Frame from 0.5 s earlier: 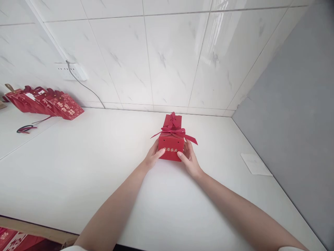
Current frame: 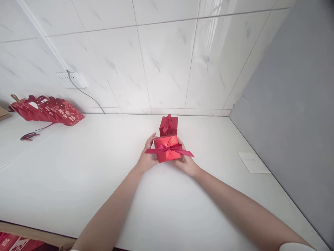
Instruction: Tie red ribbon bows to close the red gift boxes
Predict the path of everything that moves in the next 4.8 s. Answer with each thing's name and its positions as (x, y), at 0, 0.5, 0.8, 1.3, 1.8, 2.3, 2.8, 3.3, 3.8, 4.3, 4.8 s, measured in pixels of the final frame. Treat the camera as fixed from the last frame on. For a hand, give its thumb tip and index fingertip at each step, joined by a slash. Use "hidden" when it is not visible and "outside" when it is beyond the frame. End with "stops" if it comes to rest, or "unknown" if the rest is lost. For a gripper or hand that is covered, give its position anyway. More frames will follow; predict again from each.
red gift box with gold lettering and ribbon bow: (168, 149) (170, 147) (171, 144) (168, 148) (173, 143) (171, 145) (165, 153) (162, 150) (164, 155) stops

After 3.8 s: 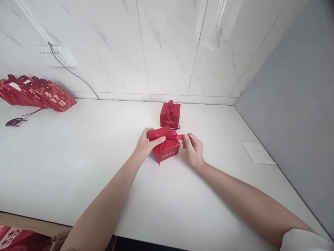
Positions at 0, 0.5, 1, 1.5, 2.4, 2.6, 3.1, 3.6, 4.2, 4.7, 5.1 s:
red gift box with gold lettering and ribbon bow: (164, 144) (165, 143) (165, 143) (166, 142) (163, 131) (163, 131) (165, 137) (164, 133) (145, 128) stops
left hand: (166, 136)/(157, 133) (165, 135)/(156, 134) (165, 135)/(156, 134) (167, 151)/(154, 121) (154, 134)/(162, 130) (150, 131)/(163, 128) (149, 128)/(159, 128) (152, 130)/(156, 127) (131, 127)/(144, 123) (136, 129)/(142, 122) (133, 127)/(140, 122)
right hand: (186, 136)/(185, 146) (169, 159)/(167, 169) (164, 161)/(170, 171) (163, 162)/(168, 170) (171, 149)/(179, 124) (172, 147)/(179, 124) (174, 142)/(178, 127) (170, 142)/(172, 133) (154, 137)/(160, 122) (159, 133)/(159, 123) (155, 134)/(157, 122)

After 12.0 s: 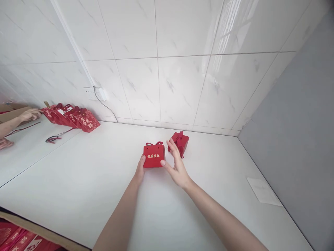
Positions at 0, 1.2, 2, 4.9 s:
red gift box with gold lettering and ribbon bow: (154, 155) (154, 152) (148, 168) hidden
left hand: (145, 155)/(152, 151) (147, 155)/(157, 153) (129, 155)/(130, 152) (108, 188)/(112, 163)
right hand: (165, 163)/(169, 146) (171, 159)/(172, 149) (170, 160)/(167, 169) (176, 150)/(186, 132)

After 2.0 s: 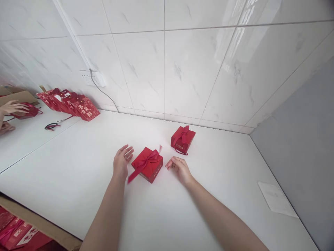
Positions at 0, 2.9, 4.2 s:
red gift box with ribbon bow and cord handle: (183, 140) (182, 142) (180, 169)
left hand: (128, 148)/(129, 145) (96, 194)/(105, 161) (176, 166)/(172, 165)
right hand: (172, 157)/(169, 166) (180, 146)/(192, 126) (192, 160)/(194, 163)

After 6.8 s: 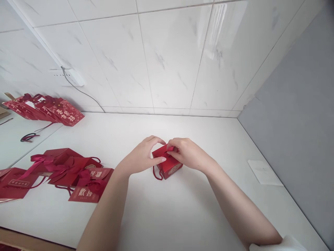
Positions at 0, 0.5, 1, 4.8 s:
red gift box with ribbon bow and cord handle: (167, 161) (169, 161) (169, 161) (184, 151)
left hand: (165, 157)/(167, 148) (169, 157)/(170, 156) (172, 157)/(169, 157) (181, 134)/(165, 116)
right hand: (173, 151)/(171, 157) (179, 164)/(180, 171) (183, 177)/(187, 179) (195, 111)/(197, 108)

